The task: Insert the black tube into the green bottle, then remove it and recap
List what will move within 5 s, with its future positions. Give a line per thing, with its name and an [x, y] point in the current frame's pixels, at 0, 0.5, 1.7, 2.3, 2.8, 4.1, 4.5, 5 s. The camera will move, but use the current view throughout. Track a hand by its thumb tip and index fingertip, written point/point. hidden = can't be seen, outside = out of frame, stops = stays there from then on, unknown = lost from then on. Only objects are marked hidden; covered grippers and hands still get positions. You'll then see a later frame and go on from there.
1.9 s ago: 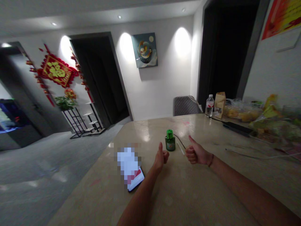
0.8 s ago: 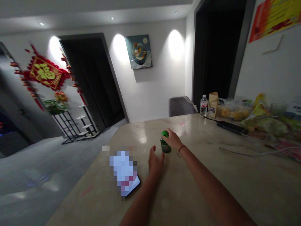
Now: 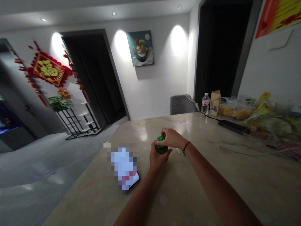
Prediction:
left hand: [170, 150]/[160, 142] [168, 151]/[160, 146] [171, 152]/[162, 148] stops
right hand: [157, 144]/[162, 138] [158, 146]/[162, 141] [162, 143]/[165, 142] [162, 142]/[167, 141] [164, 141]/[164, 136] [165, 144]/[164, 138] stops

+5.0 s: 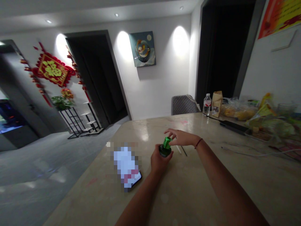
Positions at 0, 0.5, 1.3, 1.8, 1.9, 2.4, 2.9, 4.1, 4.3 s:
green bottle cap: [167, 142] [167, 141] [186, 137] [189, 139] stops
short white stick: [179, 149] [179, 149] [179, 149] [179, 149] [179, 149] [179, 149] [176, 145] [165, 131] [165, 135]
right hand: [168, 144]/[164, 134] [168, 142]/[164, 134] [187, 142]/[187, 136] [189, 143]/[188, 137] [189, 143]/[188, 137] [180, 135]/[180, 134] [177, 152]/[180, 148] [168, 123]/[166, 122] [166, 125]/[164, 125]

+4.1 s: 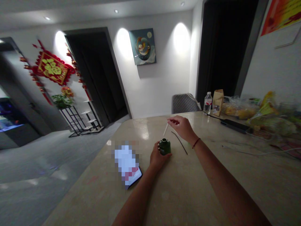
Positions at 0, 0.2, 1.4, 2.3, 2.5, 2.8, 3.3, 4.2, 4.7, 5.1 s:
thin black tube: [181, 142] [181, 142] [181, 142] [179, 140] [177, 138] [174, 143] [176, 143] [170, 122] [169, 129] [169, 128]
left hand: [171, 154]/[161, 142] [170, 154]/[162, 145] [163, 144]/[164, 141] stops
right hand: [169, 121]/[167, 121] [166, 124]/[165, 123] [165, 139]/[164, 139] [178, 141]/[179, 140] [180, 143]/[179, 142] [175, 147]/[176, 144] [175, 146]/[176, 147] [168, 125]/[169, 128] [166, 131]/[167, 133] [167, 139]/[167, 136]

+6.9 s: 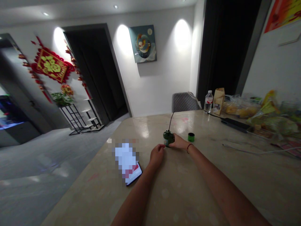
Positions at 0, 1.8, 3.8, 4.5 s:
green glass bottle: [168, 139] [168, 133] [169, 128] [168, 128]
thin black tube: [170, 122] [169, 118] [168, 114] [168, 114]
right hand: [168, 146]/[168, 137] [167, 140]/[168, 132] [170, 134]/[171, 128] [169, 134]/[175, 127]

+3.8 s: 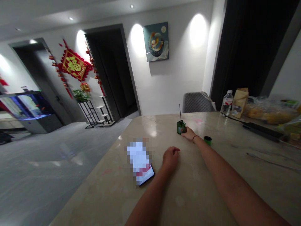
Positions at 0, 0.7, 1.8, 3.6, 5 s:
thin black tube: [181, 114] [180, 113] [180, 113] hidden [196, 147]
left hand: [176, 152]/[179, 151] [176, 151]/[178, 149] [182, 151]/[181, 153] [182, 153]/[181, 157] [182, 153]/[180, 156]
right hand: [181, 134]/[182, 129] [181, 135]/[187, 128] [195, 137]/[193, 130] unknown

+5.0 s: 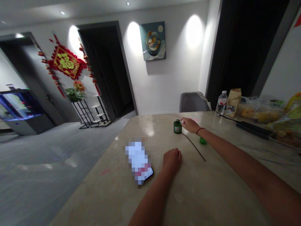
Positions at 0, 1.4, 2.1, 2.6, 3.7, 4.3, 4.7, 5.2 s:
green glass bottle: [178, 127] [178, 127] [178, 127] [178, 127] [178, 128] [178, 131] [179, 135] [180, 141]
short white stick: hidden hidden [180, 118] [187, 118] [196, 145] [196, 145] [196, 145] hidden
right hand: [183, 124]/[180, 122] [178, 122]/[179, 120] [182, 115]/[181, 115] [188, 110]/[188, 112] [179, 131]/[180, 124] [176, 132]/[178, 125] [178, 138]/[179, 130] [179, 144]/[180, 133]

